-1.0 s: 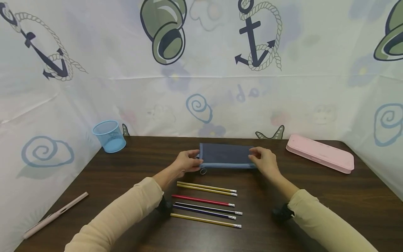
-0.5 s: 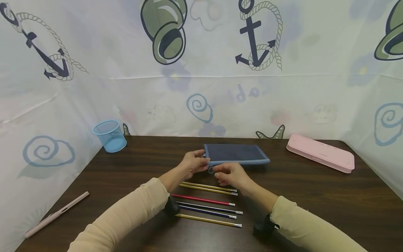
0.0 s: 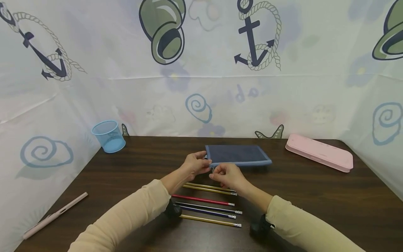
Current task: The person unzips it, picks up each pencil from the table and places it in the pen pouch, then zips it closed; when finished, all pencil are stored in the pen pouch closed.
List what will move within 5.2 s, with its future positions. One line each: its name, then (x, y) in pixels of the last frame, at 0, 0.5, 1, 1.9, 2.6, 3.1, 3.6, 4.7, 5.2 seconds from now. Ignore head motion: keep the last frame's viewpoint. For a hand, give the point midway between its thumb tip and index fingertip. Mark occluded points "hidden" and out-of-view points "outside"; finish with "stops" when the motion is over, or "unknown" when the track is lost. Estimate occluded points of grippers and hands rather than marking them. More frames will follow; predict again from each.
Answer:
blue mesh pen pouch: (237, 155) (234, 154) (228, 154) (223, 154) (218, 154) (219, 154) (219, 152) (225, 154) (230, 155)
left hand: (203, 156) (201, 156) (195, 156) (188, 156) (183, 156) (183, 156) (184, 154) (189, 154) (196, 158)
right hand: (207, 176) (219, 169) (230, 166) (244, 164) (253, 163) (253, 163) (256, 164) (248, 158) (249, 158)

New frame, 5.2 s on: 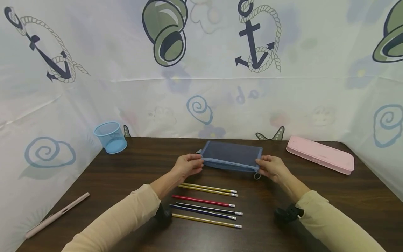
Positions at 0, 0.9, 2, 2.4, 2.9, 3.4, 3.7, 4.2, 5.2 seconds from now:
blue mesh pen pouch: (231, 156) (224, 157) (228, 158) (233, 159) (234, 160) stops
gold pencil: (207, 187) (207, 187) (207, 187) (207, 187) (207, 187) (206, 187) (206, 188) (203, 178) (229, 165)
left hand: (197, 159) (216, 163) (221, 168) (208, 173) (197, 182) (195, 186) (195, 187) (193, 180) (225, 162)
right hand: (250, 160) (246, 156) (235, 162) (238, 162) (239, 163) (240, 163) (241, 163) (242, 163) (236, 164)

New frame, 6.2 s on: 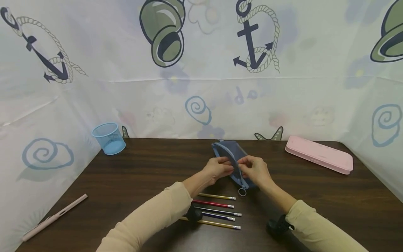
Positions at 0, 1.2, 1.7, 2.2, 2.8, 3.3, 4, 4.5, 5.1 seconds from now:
gold pencil: (206, 195) (203, 195) (203, 193) (205, 175) (217, 168) (226, 167) hidden hidden hidden
left hand: (225, 163) (194, 194) (193, 193) (198, 178) (213, 166) (221, 163) (226, 160) (213, 182) (192, 199)

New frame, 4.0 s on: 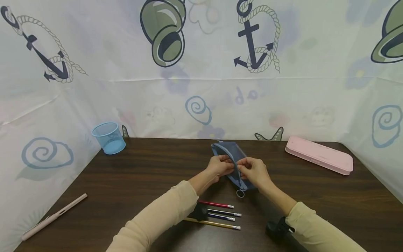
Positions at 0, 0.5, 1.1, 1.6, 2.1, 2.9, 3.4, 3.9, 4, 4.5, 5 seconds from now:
red pencil: (205, 202) (205, 202) (205, 202) (201, 202) (203, 199) (209, 175) (221, 171) (230, 169) (231, 169) hidden hidden
left hand: (226, 161) (213, 182) (192, 199) (192, 200) (193, 199) (203, 177) (218, 167) (224, 163) (225, 163) (227, 162) (218, 189)

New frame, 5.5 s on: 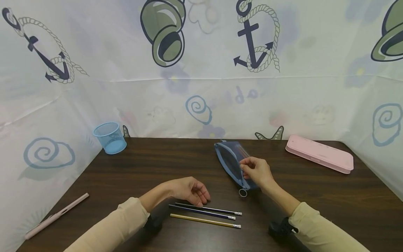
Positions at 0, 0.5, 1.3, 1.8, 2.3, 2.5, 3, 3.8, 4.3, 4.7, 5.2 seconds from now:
black and silver pencil: (208, 208) (208, 208) (209, 206) (207, 197) (206, 175) (213, 169) (226, 167) hidden hidden hidden hidden
left hand: (200, 203) (198, 205) (199, 205) (196, 198) (200, 176) (208, 169) (221, 162) (227, 161) (213, 189) (201, 203) (197, 208)

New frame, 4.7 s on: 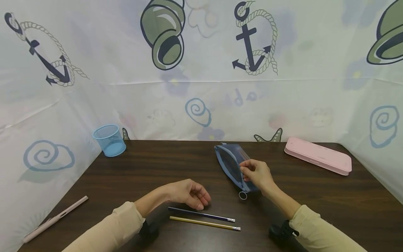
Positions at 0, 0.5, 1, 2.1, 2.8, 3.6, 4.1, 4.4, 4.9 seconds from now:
dark blue pencil: (201, 214) (201, 214) (201, 213) (200, 188) (217, 174) hidden hidden hidden hidden
left hand: (201, 204) (196, 210) (196, 211) (195, 188) (215, 168) (224, 161) (225, 161) (224, 179) (204, 209)

